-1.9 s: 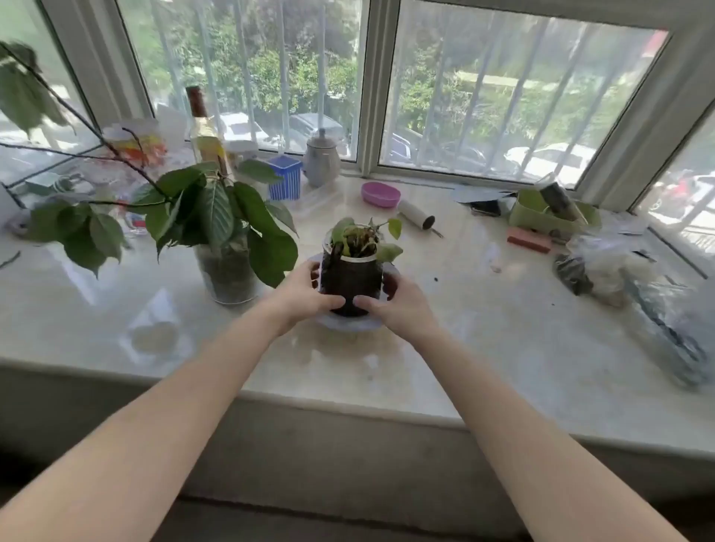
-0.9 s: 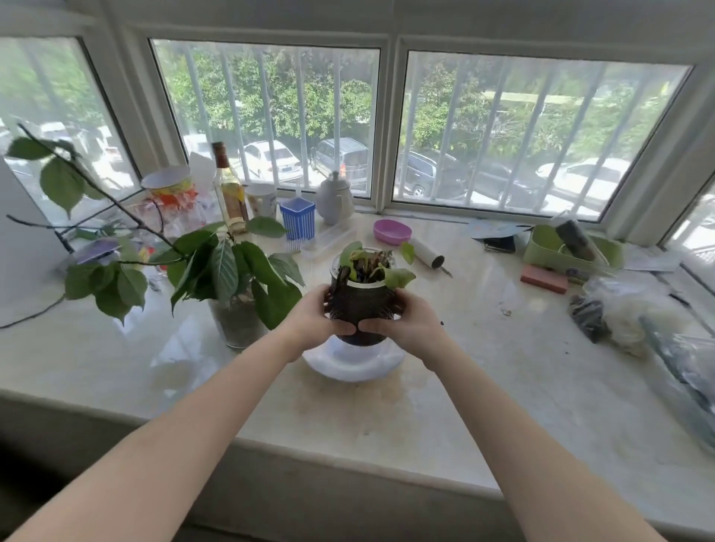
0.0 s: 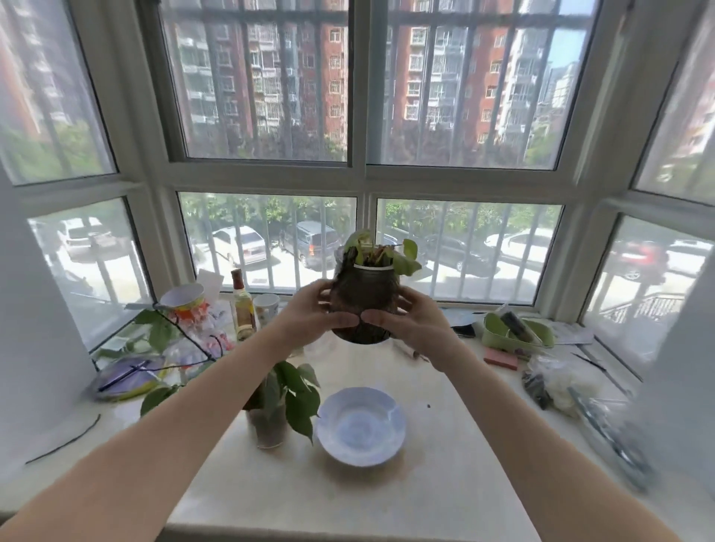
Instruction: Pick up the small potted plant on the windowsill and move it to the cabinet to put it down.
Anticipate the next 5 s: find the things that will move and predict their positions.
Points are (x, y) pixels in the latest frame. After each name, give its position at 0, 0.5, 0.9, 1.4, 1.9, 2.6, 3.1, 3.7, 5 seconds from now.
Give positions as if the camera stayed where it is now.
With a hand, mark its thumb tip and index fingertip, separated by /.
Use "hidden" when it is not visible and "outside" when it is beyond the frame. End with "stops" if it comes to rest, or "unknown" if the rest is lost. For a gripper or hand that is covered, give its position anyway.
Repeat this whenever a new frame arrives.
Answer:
small plant in dark textured pot: (364, 294) (390, 256) (433, 278) (560, 334) hidden hidden hidden hidden hidden
left hand: (355, 323)/(347, 292) (376, 287)/(364, 257) (413, 320)/(409, 287) (514, 408)/(510, 332) unknown
right hand: (362, 315)/(376, 287) (387, 277)/(396, 255) (421, 317)/(440, 284) (541, 398)/(580, 345) unknown

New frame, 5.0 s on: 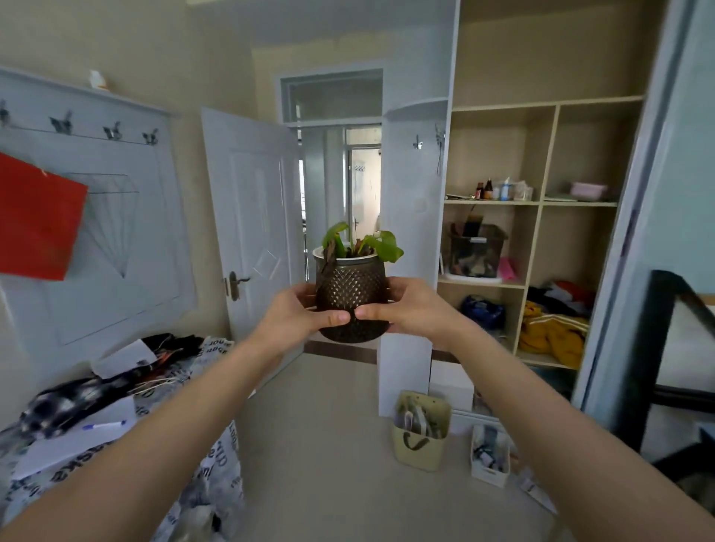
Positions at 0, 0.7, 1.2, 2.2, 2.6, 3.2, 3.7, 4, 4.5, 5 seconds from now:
small plant in dark textured pot: (352, 289) (348, 249) (351, 243) (329, 219) (333, 218) (342, 214) (358, 210) (372, 210) (385, 209) (384, 213)
left hand: (348, 317)/(328, 290) (344, 262)/(342, 249) (348, 252)/(345, 244) (328, 226)/(329, 221) (332, 225)/(331, 221) (342, 221)/(341, 217) (359, 217)/(363, 214) (374, 219)/(377, 215) (389, 218)/(394, 215) (390, 223)/(396, 219)
right hand: (355, 310)/(365, 285) (348, 260)/(363, 249) (350, 250)/(360, 243) (330, 224)/(335, 219) (333, 223)/(337, 218) (342, 220)/(345, 214) (360, 218)/(368, 213) (374, 218)/(381, 213) (390, 219)/(394, 213) (390, 222)/(398, 219)

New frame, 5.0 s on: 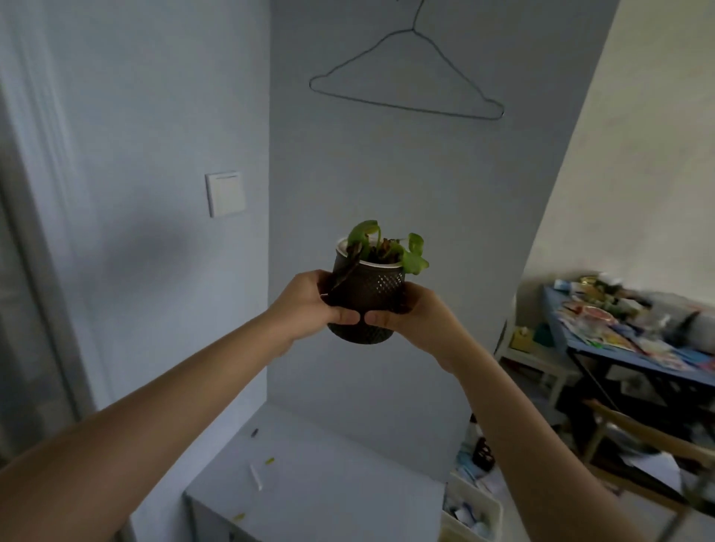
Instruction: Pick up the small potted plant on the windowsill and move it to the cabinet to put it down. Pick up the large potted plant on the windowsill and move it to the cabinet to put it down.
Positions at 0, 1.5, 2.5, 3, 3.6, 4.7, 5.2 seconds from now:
small plant in dark textured pot: (368, 289) (370, 455) (371, 479) (368, 477) (368, 477) (368, 477) hidden
left hand: (357, 320)/(348, 289) (361, 482)/(356, 446) (363, 507)/(357, 472) (335, 494)/(330, 456) (338, 406)/(338, 377) (573, 323)/(560, 292) outside
right hand: (365, 317)/(374, 287) (367, 482)/(380, 453) (369, 510)/(380, 482) (378, 504)/(410, 469) (391, 425)/(403, 409) (653, 355)/(659, 336) outside

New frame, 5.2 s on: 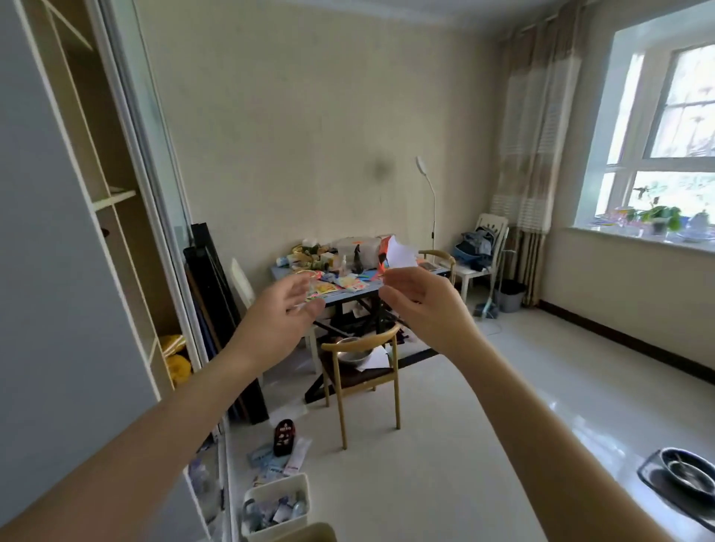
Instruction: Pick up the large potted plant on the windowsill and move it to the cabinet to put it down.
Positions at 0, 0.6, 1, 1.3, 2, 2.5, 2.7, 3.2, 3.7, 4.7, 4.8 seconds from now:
left hand: (327, 296)/(311, 269) (440, 238)/(437, 222) (504, 231)/(501, 216) (541, 222)/(537, 208) (557, 195)/(555, 186) (587, 193)/(585, 186) (598, 187)/(595, 181) (590, 182)/(589, 177) (602, 182)/(601, 178) (622, 173)/(621, 170) (623, 170)/(622, 167)
right hand: (379, 290)/(383, 273) (494, 237)/(502, 228) (551, 230)/(559, 221) (587, 220)/(592, 213) (590, 190)/(597, 185) (612, 189)/(617, 186) (625, 183)/(629, 180) (619, 180)/(623, 178) (625, 179)/(631, 177) (642, 172)/(646, 171) (643, 168)/(646, 167)

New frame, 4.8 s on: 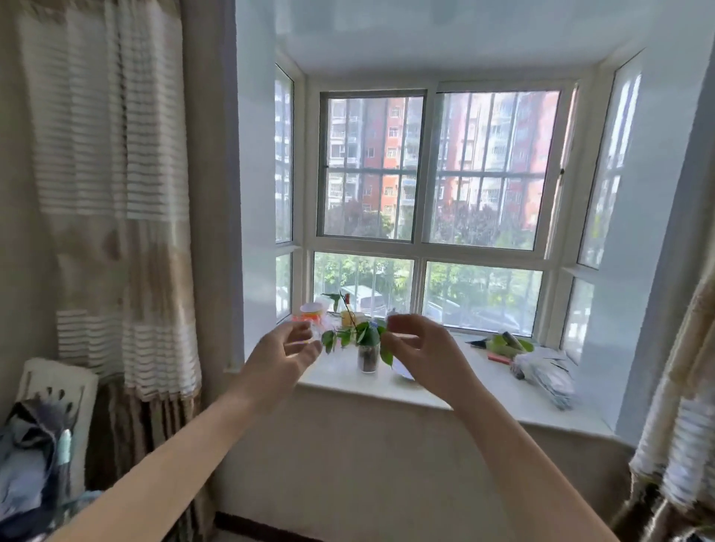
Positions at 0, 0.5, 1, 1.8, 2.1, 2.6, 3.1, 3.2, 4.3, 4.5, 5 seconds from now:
left hand: (321, 341)/(315, 322) (343, 300)/(340, 288) (361, 276)/(353, 269) (363, 289)/(357, 285) (366, 294)/(360, 293) (361, 317)/(357, 313) (360, 345)/(355, 339) (360, 351)/(354, 344) (366, 360)/(364, 352) (366, 357)/(365, 350) (364, 353)/(361, 345)
right hand: (382, 336)/(385, 324) (379, 289)/(380, 279) (382, 274)/(383, 269) (377, 288)/(382, 286) (376, 295)/(380, 293) (372, 312)/(380, 313) (368, 345)/(379, 348) (366, 348)/(378, 352) (368, 361)/(376, 359) (369, 364)/(376, 358) (364, 348)/(371, 340)

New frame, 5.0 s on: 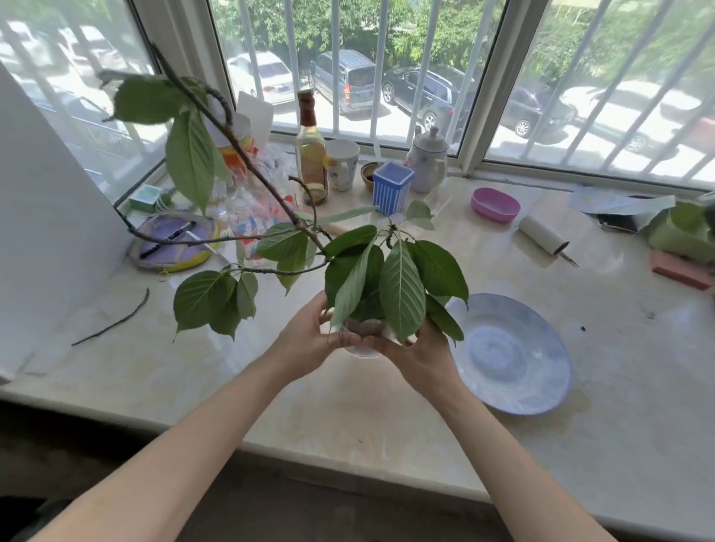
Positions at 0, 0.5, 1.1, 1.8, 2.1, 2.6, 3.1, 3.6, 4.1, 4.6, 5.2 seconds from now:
large leafy plant in clear pot: (368, 296) (389, 186) outside outside outside hidden hidden hidden hidden hidden hidden
left hand: (362, 334)/(351, 291) (379, 240)/(366, 191) outside outside outside unknown
right hand: (360, 334)/(384, 295) (382, 246)/(413, 201) outside outside outside unknown

